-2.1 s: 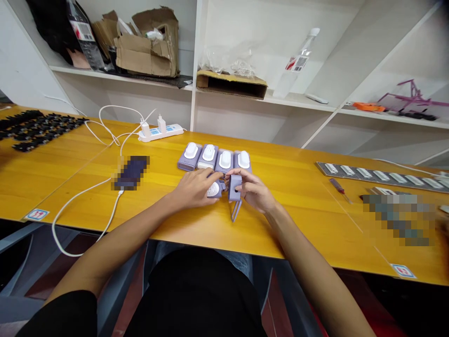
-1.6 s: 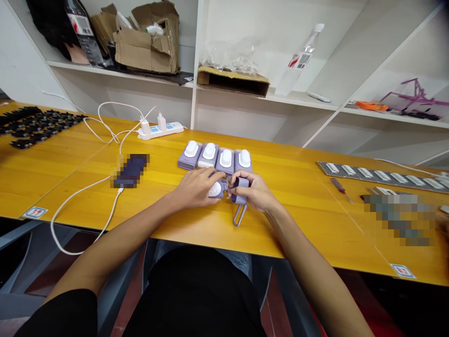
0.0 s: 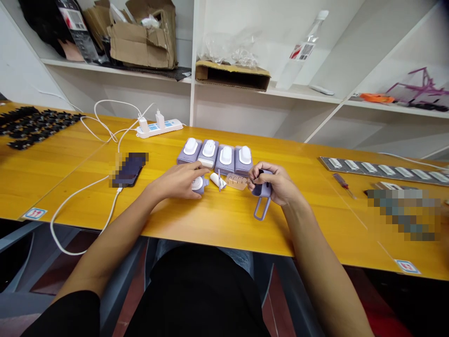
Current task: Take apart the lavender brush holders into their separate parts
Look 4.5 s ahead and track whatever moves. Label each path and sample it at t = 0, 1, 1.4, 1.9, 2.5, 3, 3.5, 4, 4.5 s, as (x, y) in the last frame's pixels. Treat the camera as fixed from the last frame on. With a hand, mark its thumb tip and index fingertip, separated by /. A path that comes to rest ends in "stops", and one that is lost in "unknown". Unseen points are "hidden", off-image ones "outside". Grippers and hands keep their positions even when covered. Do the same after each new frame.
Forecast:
lavender end cap with loop strap: (263, 184) (253, 185) (252, 189) (253, 190) (243, 190) (239, 192) (238, 196) (241, 199) (243, 198)
small flat lavender inner plate: (206, 182) (212, 170) (214, 170) (217, 174) stops
left hand: (199, 195)/(210, 173) (219, 188)/(221, 162) (221, 188)/(225, 163) (222, 191)/(230, 167) (226, 195)/(229, 168) (225, 194)/(228, 162) (222, 191)/(229, 161) stops
right hand: (254, 183)/(258, 176) (246, 182)/(251, 177) (238, 179)/(237, 174) (229, 188)/(229, 181) (229, 184)/(222, 176) (219, 180)/(222, 172) (220, 184)/(222, 173) (229, 182)/(220, 171) (227, 183)/(223, 174)

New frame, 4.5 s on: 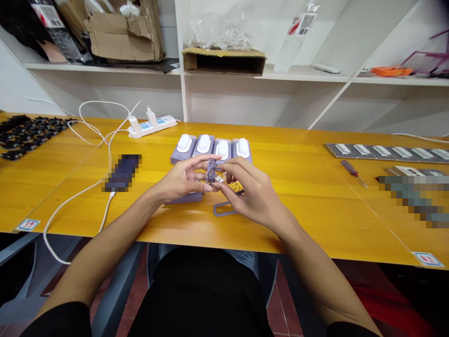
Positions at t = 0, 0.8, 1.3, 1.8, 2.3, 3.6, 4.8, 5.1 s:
lavender end cap with loop strap: (237, 198) (249, 194) (251, 172) (272, 157) (278, 163) (252, 166) (232, 193) (237, 197)
small flat lavender inner plate: (211, 171) (209, 168) (203, 159) (206, 163) (205, 169) (200, 158) (212, 170) (213, 171)
metal coil spring: (232, 183) (232, 177) (226, 164) (234, 161) (236, 174) (224, 163) (224, 172) (224, 174)
left hand: (215, 191)/(221, 157) (212, 184)/(217, 155) (207, 168)/(210, 149) (205, 176)/(216, 151) (206, 190)/(214, 152) (206, 172)/(206, 147) (216, 184)/(221, 160) (218, 186)/(220, 161)
right hand: (219, 182)/(213, 173) (224, 182)/(228, 162) (244, 183)/(244, 154) (286, 152)/(263, 142) (301, 162)/(262, 148) (250, 162)/(244, 152) (214, 179)/(212, 172) (214, 180)/(217, 175)

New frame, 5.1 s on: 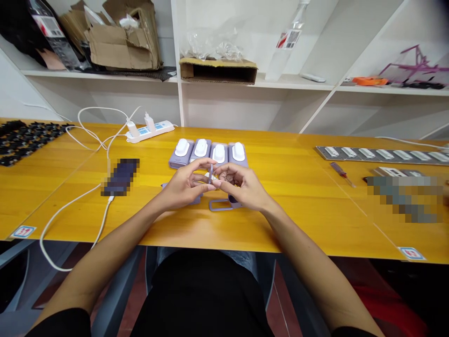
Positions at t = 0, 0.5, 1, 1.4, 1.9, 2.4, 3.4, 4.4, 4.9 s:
lavender end cap with loop strap: (234, 198) (237, 199) (233, 202) (230, 197) (226, 196) (219, 196) hidden (225, 192) hidden
small flat lavender inner plate: (210, 174) (215, 181) (214, 183) (213, 179) (212, 178) (211, 176) (207, 176) (213, 183) (212, 180)
metal coil spring: (222, 177) (228, 183) (228, 186) (225, 183) (225, 185) (221, 185) (222, 182) (227, 179) (221, 181)
left hand: (216, 189)/(217, 165) (218, 198)/(223, 175) (220, 200)/(217, 178) (219, 197)/(218, 171) (218, 193)/(218, 171) (214, 189)/(218, 166) (215, 185)/(211, 174) (218, 195)/(221, 182) (213, 181)/(212, 178)
right hand: (212, 182)/(214, 178) (213, 193)/(221, 185) (212, 196)/(227, 193) (215, 189)/(216, 186) (215, 188)/(214, 185) (213, 187)/(209, 180) (208, 184)/(212, 174) (213, 189)/(219, 180) (212, 187)/(210, 178)

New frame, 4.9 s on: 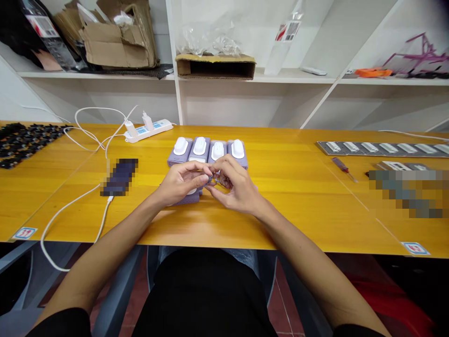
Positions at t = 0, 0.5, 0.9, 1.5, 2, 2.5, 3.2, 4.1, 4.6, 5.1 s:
lavender end cap with loop strap: hidden hidden hidden hidden hidden (226, 195) hidden (242, 211) (230, 197) (228, 199)
left hand: (211, 180)/(210, 177) (210, 176)/(209, 175) (210, 175)/(209, 173) (210, 177)/(209, 171) (215, 184)/(216, 167) (208, 178)/(217, 168) (207, 177)/(216, 169) (202, 183)/(226, 179) (213, 178)/(219, 166) (214, 173)/(214, 164)
right hand: (210, 185)/(208, 176) (210, 183)/(210, 175) (211, 183)/(212, 178) (211, 189)/(208, 174) (208, 182)/(209, 179) (204, 182)/(210, 178) (211, 181)/(208, 179) (216, 181)/(219, 186) (209, 182)/(214, 177) (212, 182)/(208, 177)

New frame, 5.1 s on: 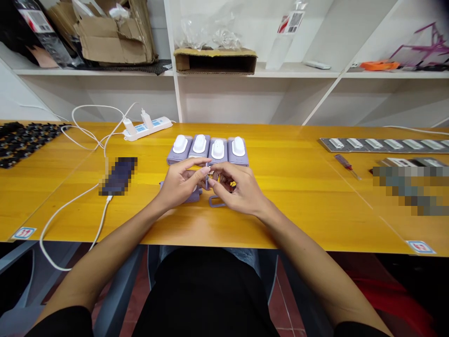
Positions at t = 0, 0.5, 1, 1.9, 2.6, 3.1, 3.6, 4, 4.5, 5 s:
lavender end cap with loop strap: (228, 198) (230, 199) (227, 200) (222, 195) (243, 191) (229, 197) (227, 196) (227, 195) (225, 195) (225, 192)

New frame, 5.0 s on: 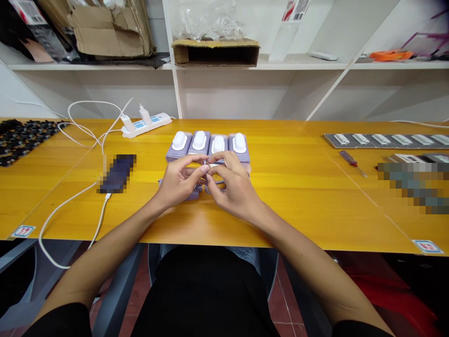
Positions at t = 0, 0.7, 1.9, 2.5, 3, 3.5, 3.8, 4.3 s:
lavender end cap with loop strap: (224, 191) (223, 187) (227, 190) (269, 190) (254, 189) (236, 173) (224, 166) (212, 152)
small flat lavender inner plate: (206, 173) (200, 167) (199, 173) hidden hidden (211, 196) stops
metal coil spring: (217, 174) (216, 174) (230, 173) (271, 168) (258, 167) (249, 156) (241, 158) (222, 156)
left hand: (214, 168)/(212, 160) (202, 156)/(203, 151) (203, 165)/(210, 155) (217, 193)/(212, 196) (227, 197)/(237, 192) (221, 153)/(237, 161) (230, 173)/(229, 145) (218, 164)/(211, 142)
right hand: (210, 176)/(207, 181) (211, 173)/(209, 175) (227, 164)/(234, 162) (270, 132)/(279, 139) (260, 134)/(267, 141) (275, 127)/(275, 125) (272, 134)/(257, 127) (223, 163)/(218, 160)

